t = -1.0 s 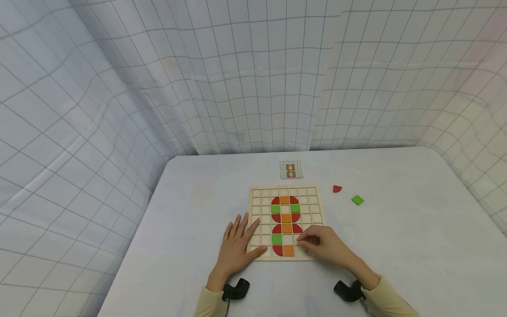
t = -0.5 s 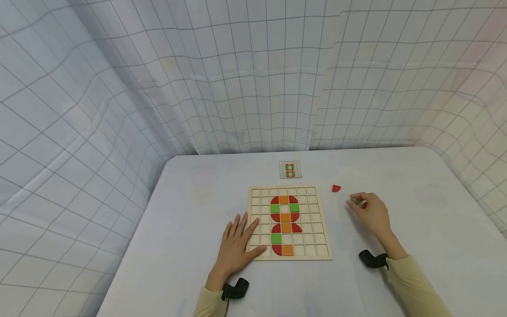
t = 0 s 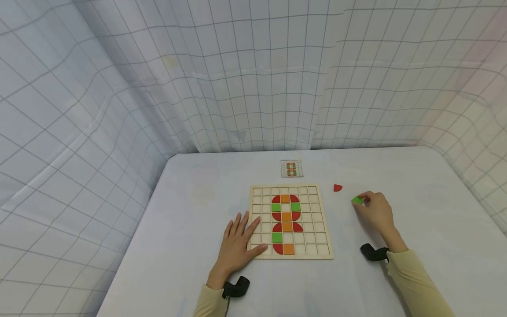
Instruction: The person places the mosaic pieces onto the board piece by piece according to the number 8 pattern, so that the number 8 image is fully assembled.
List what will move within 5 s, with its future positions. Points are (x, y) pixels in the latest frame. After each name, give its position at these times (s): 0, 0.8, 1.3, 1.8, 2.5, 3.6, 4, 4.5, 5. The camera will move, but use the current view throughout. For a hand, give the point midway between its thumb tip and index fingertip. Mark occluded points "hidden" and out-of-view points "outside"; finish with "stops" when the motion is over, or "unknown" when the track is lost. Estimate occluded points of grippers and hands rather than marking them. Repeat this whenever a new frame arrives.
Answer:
green square mosaic piece: (358, 201) (322, 219) (299, 235) stops
red quarter-circle mosaic piece: (337, 188) (337, 188) (337, 188) (337, 188) (338, 187) (302, 248) stops
right hand: (349, 202) (314, 219) (292, 234) (291, 236) (325, 189) (292, 248) (291, 247) (292, 249) (295, 243)

